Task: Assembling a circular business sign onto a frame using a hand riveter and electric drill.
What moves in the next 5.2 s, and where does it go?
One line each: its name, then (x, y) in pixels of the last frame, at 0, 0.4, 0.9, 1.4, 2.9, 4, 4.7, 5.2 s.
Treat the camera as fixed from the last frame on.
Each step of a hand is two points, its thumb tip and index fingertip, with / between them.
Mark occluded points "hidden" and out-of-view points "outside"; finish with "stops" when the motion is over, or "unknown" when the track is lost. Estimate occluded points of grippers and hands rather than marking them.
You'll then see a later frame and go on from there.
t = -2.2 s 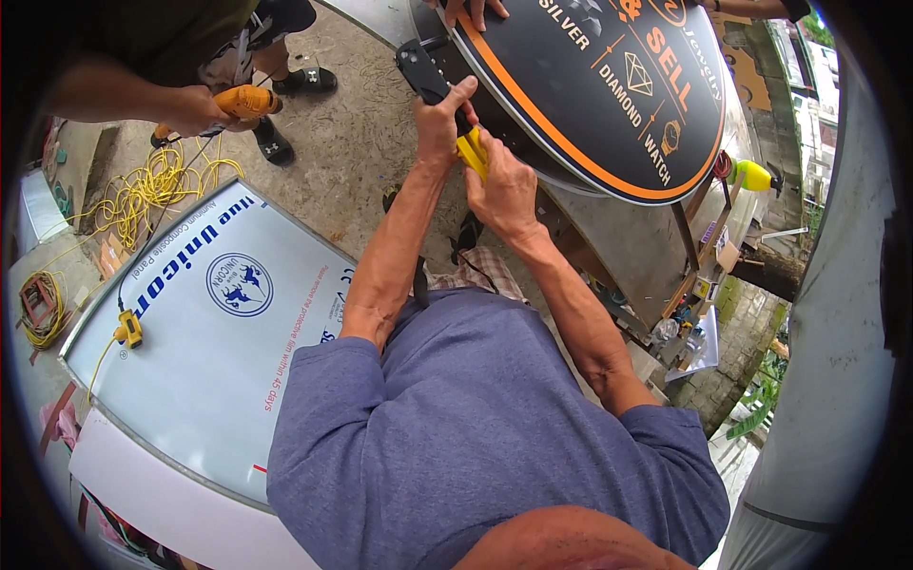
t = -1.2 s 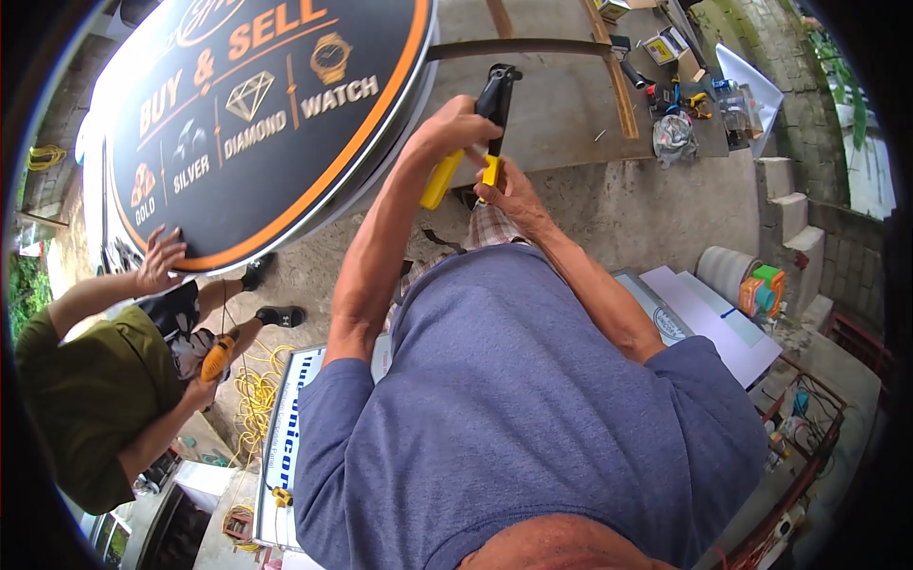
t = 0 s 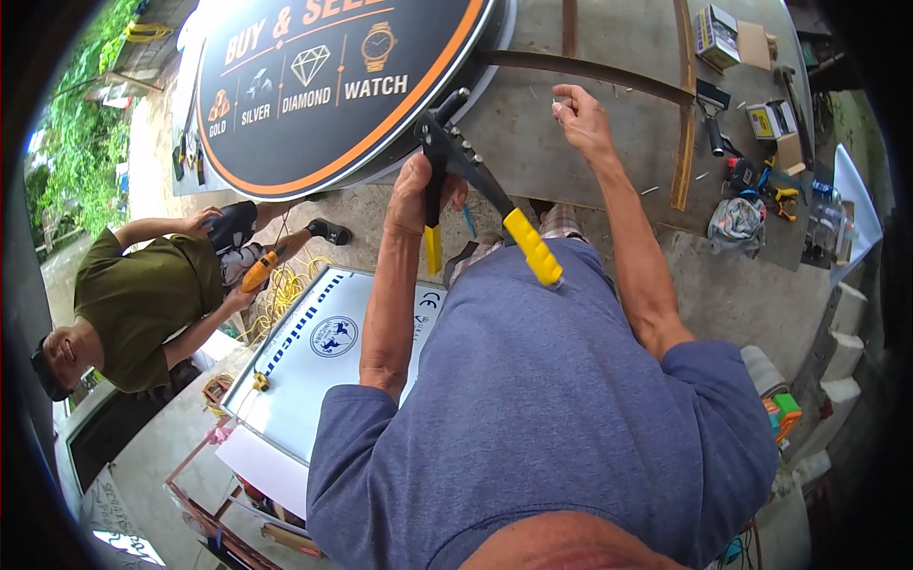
black hand riveter with yellow handles: (459, 164) (427, 209) (407, 254) (392, 274) (348, 275) (515, 147) (456, 157) (456, 157)
round black and orange jewelry sign: (328, 64) (328, 64) (328, 64) (328, 64) (328, 64) (328, 64) (294, 60) (300, 61)
small silver rivet: (556, 104) (405, 141) (365, 205) (343, 243) (346, 192) (579, 90) hidden hidden
left hand: (415, 162)/(460, 161) (377, 203)/(427, 194) (359, 253)/(402, 237) (350, 277)/(392, 257) (351, 251)/(375, 241) (244, 190)/(241, 192) (222, 169)/(227, 158) (225, 174)/(228, 160)
right hand: (553, 105)/(554, 95) (418, 120)/(409, 114) (366, 191)/(361, 184) (340, 228)/(336, 222) (422, 264)/(416, 233) (594, 148)/(601, 141) (538, 20)/(543, 21) (549, 21)/(551, 28)

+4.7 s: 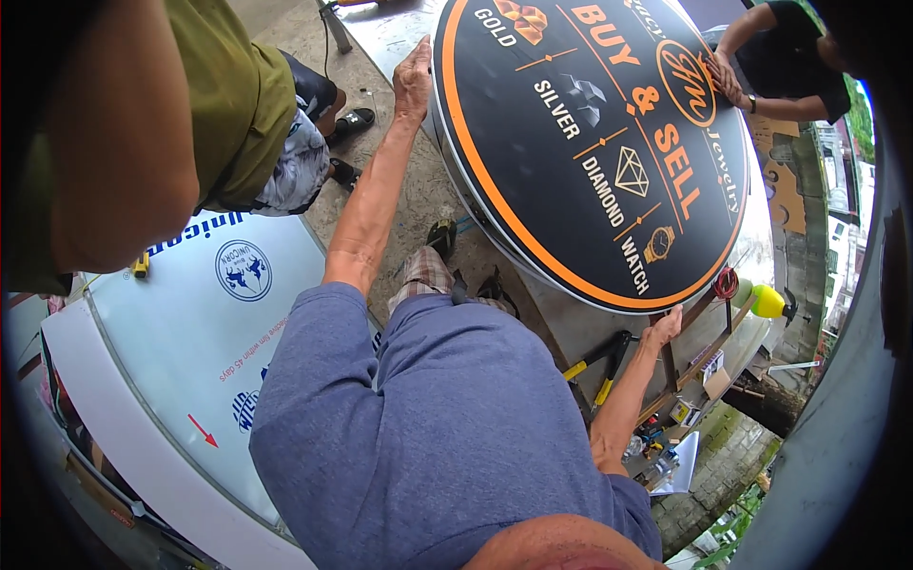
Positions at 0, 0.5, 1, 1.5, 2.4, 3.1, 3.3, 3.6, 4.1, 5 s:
round black and orange jewelry sign: (613, 128) (608, 124) (628, 112) (616, 115) (611, 122) (609, 124) (604, 126) (601, 123) (607, 125) (602, 138)
left hand: (423, 44)/(428, 37) (415, 51)/(425, 40) (417, 56)/(425, 42) (424, 55)/(428, 43) (434, 43)/(426, 37) (424, 66)/(426, 49) (418, 76)/(440, 56) (416, 62)/(429, 47) (434, 48)/(444, 33) (420, 46)/(424, 47)

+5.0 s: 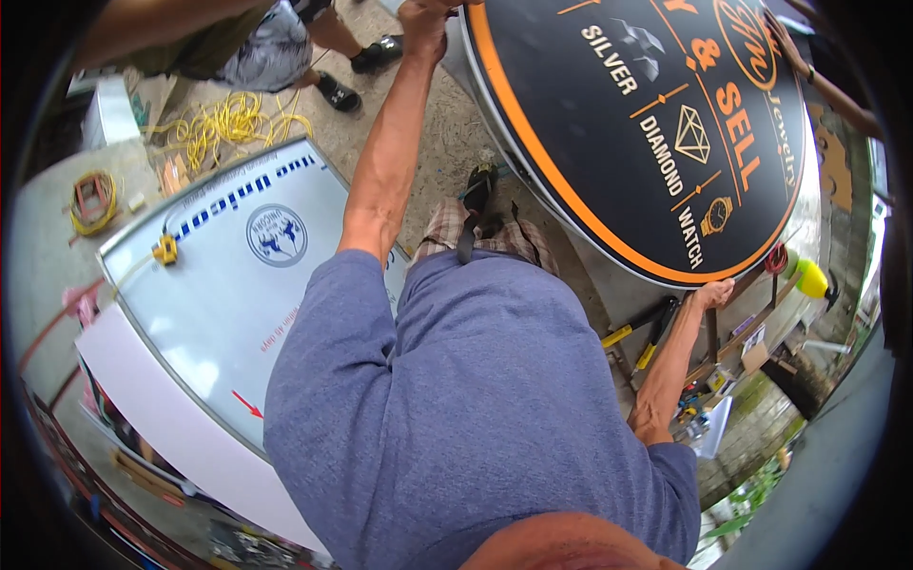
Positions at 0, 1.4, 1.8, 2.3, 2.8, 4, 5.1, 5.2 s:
round black and orange jewelry sign: (663, 97) (667, 86) (663, 85) (671, 85) stops

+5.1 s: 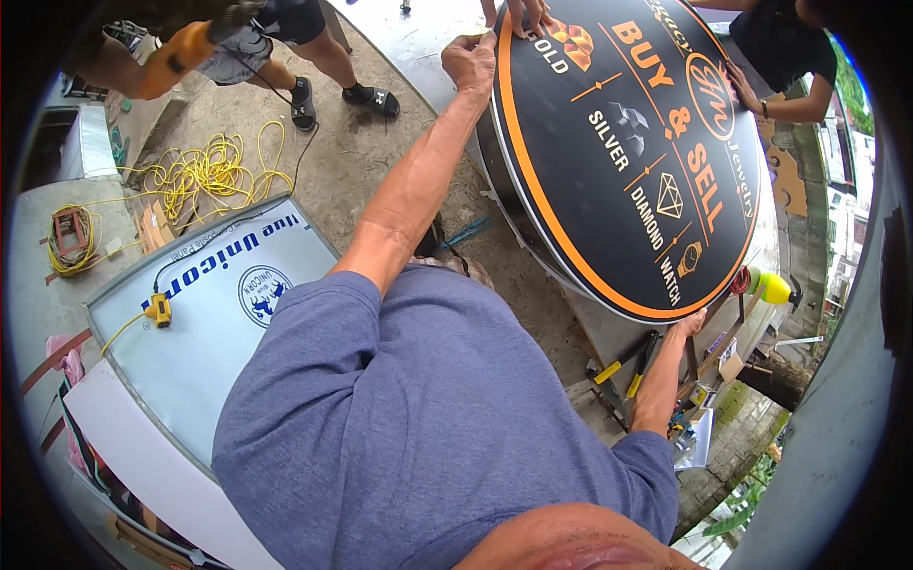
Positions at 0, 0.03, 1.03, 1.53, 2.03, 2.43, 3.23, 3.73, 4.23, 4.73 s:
left hand: (491, 33)/(488, 41) (491, 33)/(488, 41) (491, 33)/(487, 44) (482, 43)/(488, 46) (463, 51)/(494, 48) (500, 59)/(494, 48) (487, 50)/(486, 50) (485, 50)/(482, 60) stops

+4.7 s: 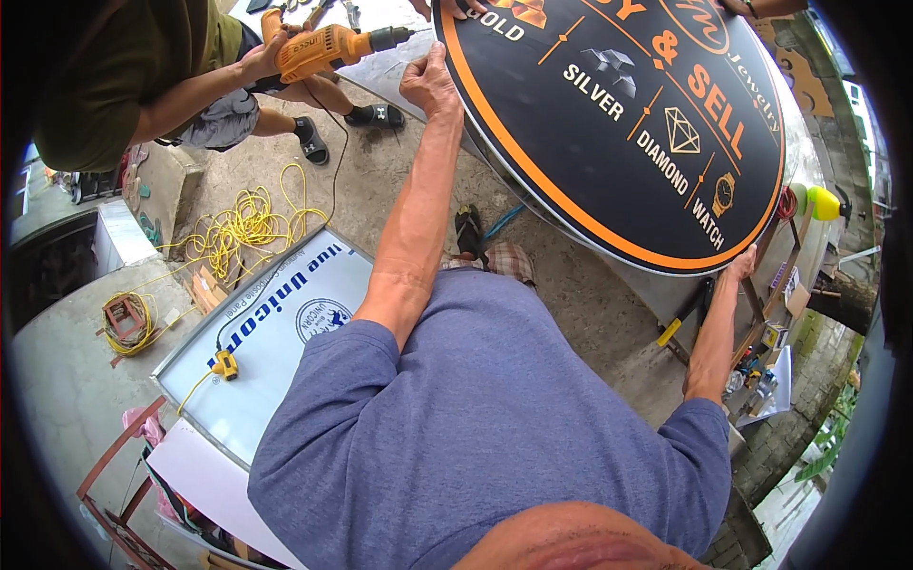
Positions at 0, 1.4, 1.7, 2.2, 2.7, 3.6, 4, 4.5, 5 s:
black hand riveter with yellow handles: (689, 311) (689, 311) (689, 311) (689, 311) (701, 306) (644, 334) (553, 330) (527, 315) (519, 317)
round black and orange jewelry sign: (639, 85) (638, 87) (638, 90) (619, 110) (600, 107) (646, 95) (633, 78) (625, 81) (625, 80)
left hand: (436, 43)/(440, 54) (435, 44)/(439, 53) (435, 43)/(438, 53) (423, 51)/(428, 47) (415, 34)/(421, 41) (438, 40)/(437, 52) (454, 38)/(457, 49) (463, 39)/(465, 50) (462, 38)/(466, 50)
right hand: (756, 244)/(747, 238) (755, 244)/(746, 239) (756, 244)/(745, 239) (749, 238)/(745, 237) (677, 305)/(712, 308) (633, 329)/(653, 334) (551, 347)/(581, 342) (540, 334)/(571, 322) (532, 339)/(562, 324)

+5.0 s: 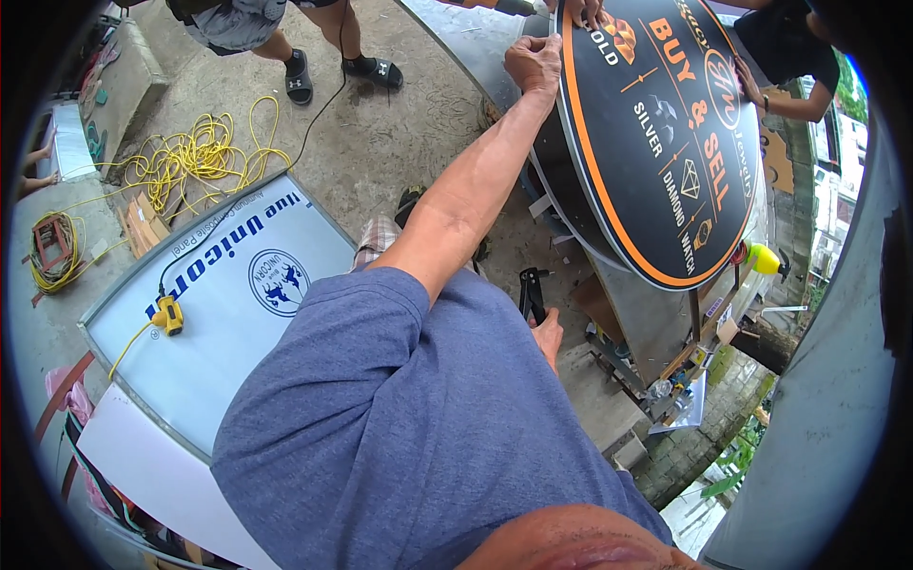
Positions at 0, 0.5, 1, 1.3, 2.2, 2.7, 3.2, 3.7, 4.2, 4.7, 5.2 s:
black hand riveter with yellow handles: (532, 299) (528, 298) (544, 289) (569, 293) (584, 271) (589, 248) (587, 240) (585, 233) (592, 217) (522, 154) (499, 70)
round black and orange jewelry sign: (675, 131) (674, 131) (669, 112) (668, 113) (677, 132) (678, 129) (678, 129) (679, 131) (678, 129) (681, 136) (681, 136)
small silver rivet: hidden hidden hidden hidden (618, 221) (631, 195) (628, 189) (626, 183) (632, 168) (550, 91) (537, 28)
left hand: (555, 37)/(551, 47) (554, 36)/(550, 45) (555, 34)/(548, 44) (552, 34)/(542, 45) (552, 34)/(547, 42) (552, 33)/(548, 41) (553, 34)/(548, 41) (552, 34)/(548, 41) (550, 35)/(543, 42) (530, 107)/(548, 121) (507, 30)/(516, 43)
right hand: (518, 323)/(543, 313) (512, 320)/(538, 311) (530, 305)/(557, 285) (539, 300)/(567, 277) (551, 291)/(584, 280) (555, 272)/(594, 257) unknown

